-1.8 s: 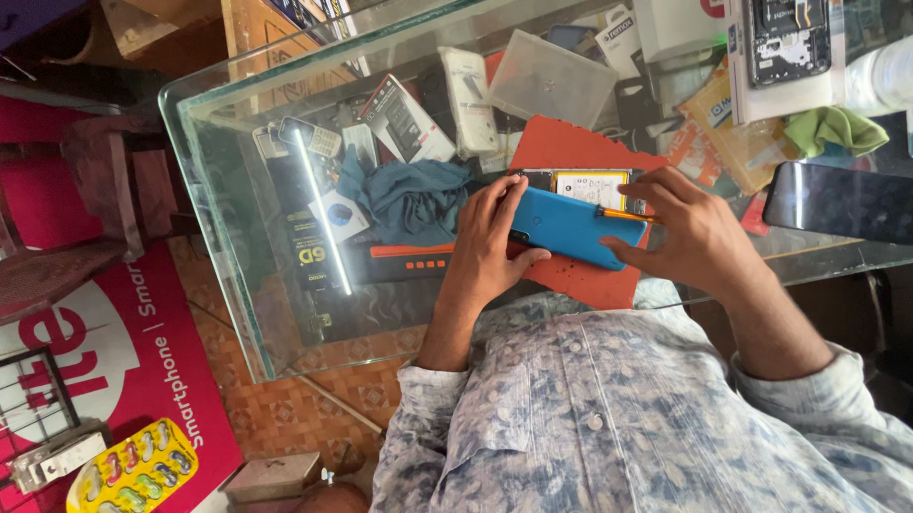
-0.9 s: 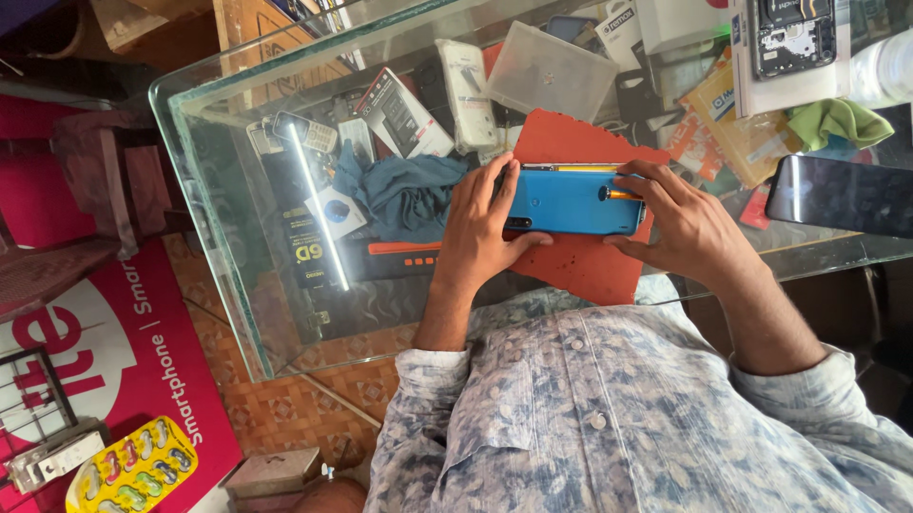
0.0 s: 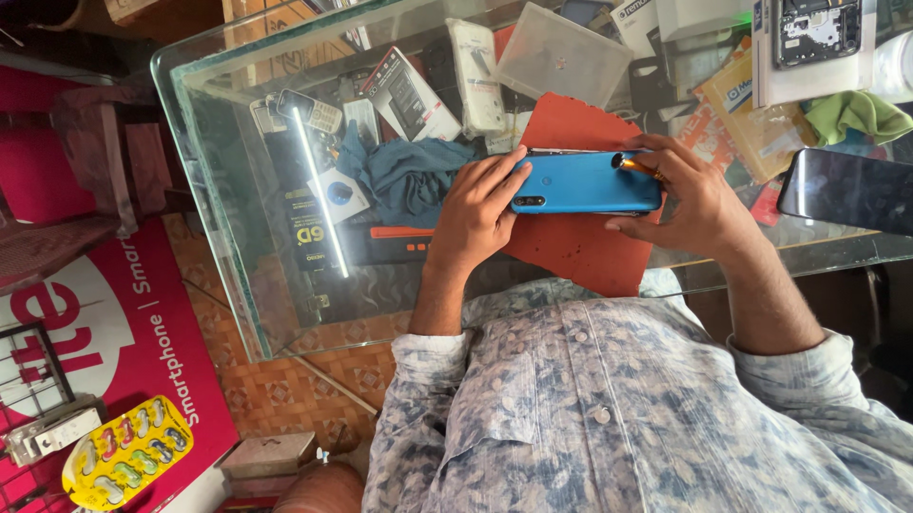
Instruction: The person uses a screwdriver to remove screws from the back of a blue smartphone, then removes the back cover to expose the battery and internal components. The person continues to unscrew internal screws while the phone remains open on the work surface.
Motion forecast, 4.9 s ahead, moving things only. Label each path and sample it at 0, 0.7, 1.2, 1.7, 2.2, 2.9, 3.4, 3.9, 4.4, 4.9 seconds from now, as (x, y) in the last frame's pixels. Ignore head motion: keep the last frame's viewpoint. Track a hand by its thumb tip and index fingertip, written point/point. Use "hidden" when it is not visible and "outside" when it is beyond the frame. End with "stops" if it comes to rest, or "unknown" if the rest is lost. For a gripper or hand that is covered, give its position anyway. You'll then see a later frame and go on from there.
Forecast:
blue phone back cover: (582, 184) (585, 192) (586, 202) (598, 212) (600, 218) (597, 253) (590, 257) (593, 204) (605, 155) (604, 158)
opened smartphone body with battery: (582, 155) (585, 157) (587, 168) (593, 176) (597, 185) (600, 212) (597, 213) (611, 178) (619, 195) (619, 195)
orange precision screwdriver: (638, 167) (642, 184) (666, 202) (658, 243) (704, 174) (688, 198) (688, 202) (657, 217) (627, 211) (638, 208)
left hand: (503, 204)/(525, 166) (546, 253)/(524, 162) (541, 224)/(532, 158) (539, 221)/(541, 195) (544, 231)/(543, 202) (530, 239)/(538, 222) (526, 237)/(535, 223) (564, 214)/(536, 152) (597, 221)/(555, 150) (587, 221)/(553, 152)
right hand: (613, 225)/(635, 159) (617, 231)/(636, 177) (624, 222)/(645, 168) (630, 235)/(661, 202) (664, 199)/(671, 156) (657, 237)/(683, 197) (656, 240)/(678, 211) (636, 231)/(633, 215) (601, 226)/(608, 216) (609, 222)/(641, 226)

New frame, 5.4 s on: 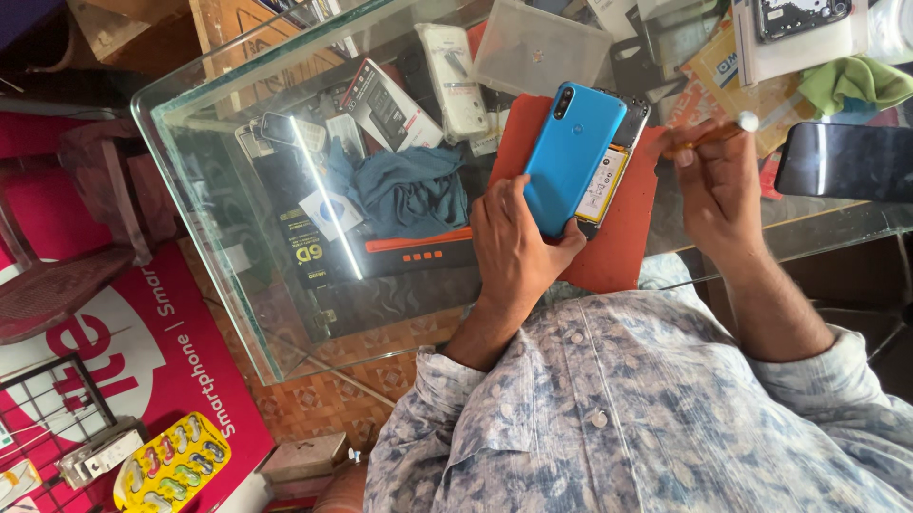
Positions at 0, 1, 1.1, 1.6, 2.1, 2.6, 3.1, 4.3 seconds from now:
orange precision screwdriver: (706, 138) (658, 131) (669, 144) (657, 135) (658, 129) (658, 126) (686, 106) (727, 122)
left hand: (568, 220)/(526, 176) (568, 216)/(528, 179) (568, 214)/(529, 179) (580, 212)/(530, 173) (594, 183)/(548, 133) (595, 183)/(547, 135) (613, 195)/(546, 122) (579, 200)/(539, 133)
right hand: (683, 154)/(694, 143) (634, 151)/(678, 131) (643, 130)/(691, 92) (658, 147)/(682, 125) (632, 139)/(689, 105) (655, 138)/(683, 106) (679, 125)/(734, 76) (709, 143)/(775, 81)

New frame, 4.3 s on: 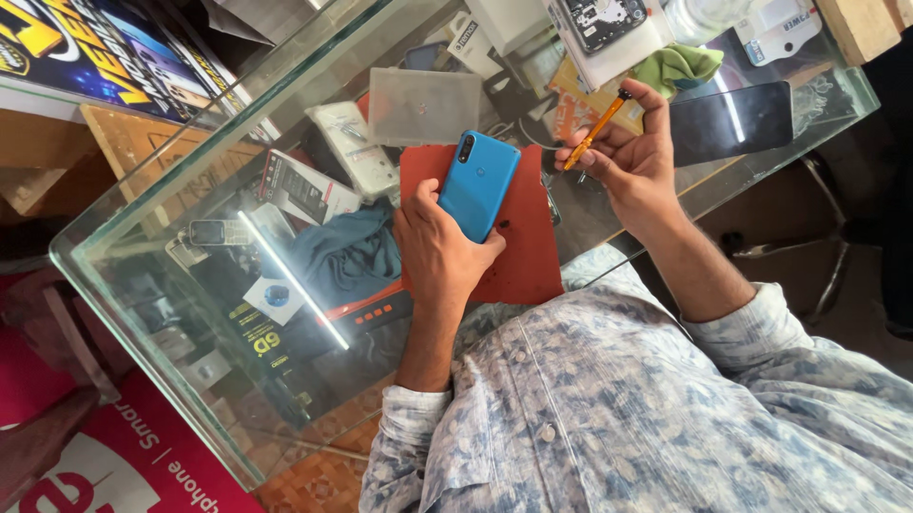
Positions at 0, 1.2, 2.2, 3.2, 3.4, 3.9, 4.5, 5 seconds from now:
blue phone back cover: (474, 192) (470, 215) (477, 227) (479, 225) (480, 225) (472, 222) (467, 213) (449, 219)
opened smartphone body with battery: hidden (475, 222) (481, 230) (483, 229) (483, 228) (477, 226) (495, 210) (485, 215)
orange precision screwdriver: (595, 131) (570, 119) (503, 163) (492, 159) (491, 161) (525, 126) (546, 154) (523, 169)
left hand: (493, 228)/(435, 180) (502, 223)/(427, 187) (478, 219)/(452, 192) (474, 216)/(451, 189) (473, 217)/(451, 190) (513, 244)/(436, 189) (488, 230)/(430, 190) (473, 231)/(437, 201)
right hand: (585, 153)/(623, 87) (560, 130)/(569, 113) (491, 207)/(502, 174) (491, 208)/(502, 159) (489, 209)/(500, 159) (536, 145)/(517, 141) (542, 175)/(573, 102) (516, 186)/(541, 151)

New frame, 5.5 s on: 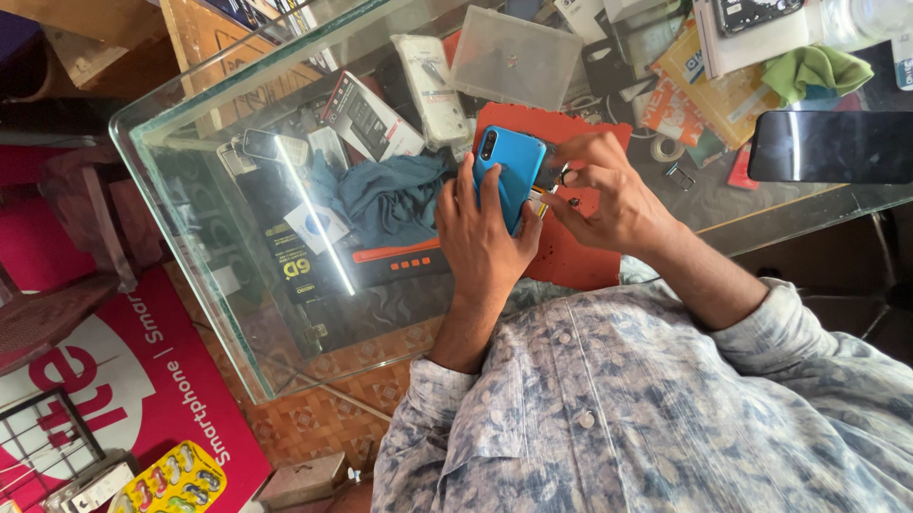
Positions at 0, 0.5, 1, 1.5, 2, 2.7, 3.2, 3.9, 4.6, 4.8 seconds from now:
blue phone back cover: (504, 188) (502, 183) (499, 187) (488, 188) (487, 190) (483, 196) (485, 194) (487, 190) (503, 190) (496, 187)
opened smartphone body with battery: (541, 195) (535, 194) (532, 197) (534, 187) (533, 188) (546, 160) (550, 155) (549, 148) (542, 187) (540, 185)
orange precision screwdriver: (556, 182) (560, 168) (552, 173) (564, 155) (563, 166) (627, 120) (639, 115) (632, 115) (585, 138) (568, 143)
left hand: (524, 203)/(493, 166) (524, 195)/(491, 159) (521, 197)/(495, 160) (524, 208)/(533, 190) (524, 202)/(535, 181) (543, 187)/(541, 193) (533, 179)/(533, 186) (533, 177)/(528, 172) (536, 200)/(506, 178) (537, 194)/(526, 181)
right hand: (549, 195)/(575, 172) (553, 176)/(561, 157) (571, 194)/(563, 176) (547, 168)/(571, 132) (572, 171)/(585, 148) (615, 133)/(664, 96) (627, 129)/(677, 90) (626, 127)/(671, 89) (574, 151)/(603, 121) (555, 159)/(576, 132)

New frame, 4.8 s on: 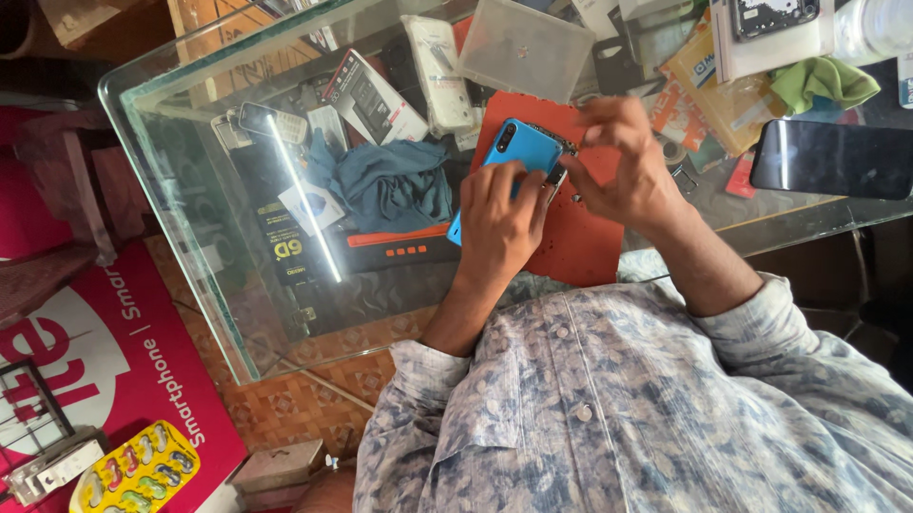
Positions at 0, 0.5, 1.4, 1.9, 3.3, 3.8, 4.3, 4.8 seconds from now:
opened smartphone body with battery: (552, 181) (566, 164) (569, 161) (562, 166) (555, 170) (550, 178) stops
orange precision screwdriver: (586, 140) (590, 133) (604, 131) (606, 129) (603, 121) (587, 129) (580, 116) (566, 122)
left hand: (548, 190)/(539, 176) (567, 178)/(557, 183) (561, 171)/(551, 181) (553, 173)/(551, 156) (540, 173)/(489, 134) (540, 170)/(492, 141) (532, 183)/(491, 145) (536, 181)/(494, 145)
right hand: (570, 155)/(597, 128) (582, 137)/(605, 104) (582, 144)/(607, 108) (609, 137)/(634, 108) (593, 140)/(635, 100) (575, 144)/(612, 114) (575, 132)/(609, 101) (564, 133)/(584, 115)

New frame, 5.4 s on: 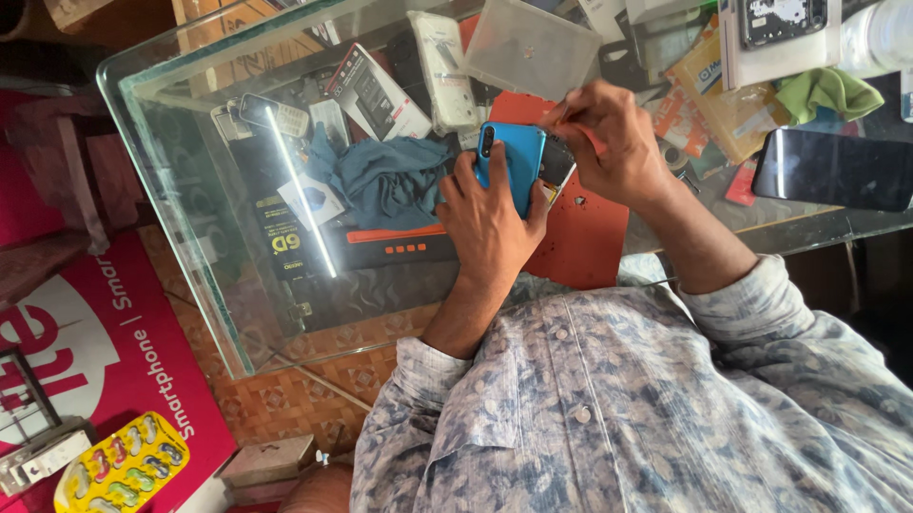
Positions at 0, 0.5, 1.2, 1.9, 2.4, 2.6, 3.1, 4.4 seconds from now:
orange precision screwdriver: (566, 114) (572, 112) (571, 107) (586, 145) (552, 155) (551, 179) (559, 155) (558, 158)
right hand: (560, 120)/(577, 95) (555, 126)/(583, 83) (565, 125)/(589, 87) (570, 162)/(608, 117) (536, 171)/(556, 142) (558, 182)/(551, 174) (540, 160)/(554, 128) (551, 169)/(560, 137)

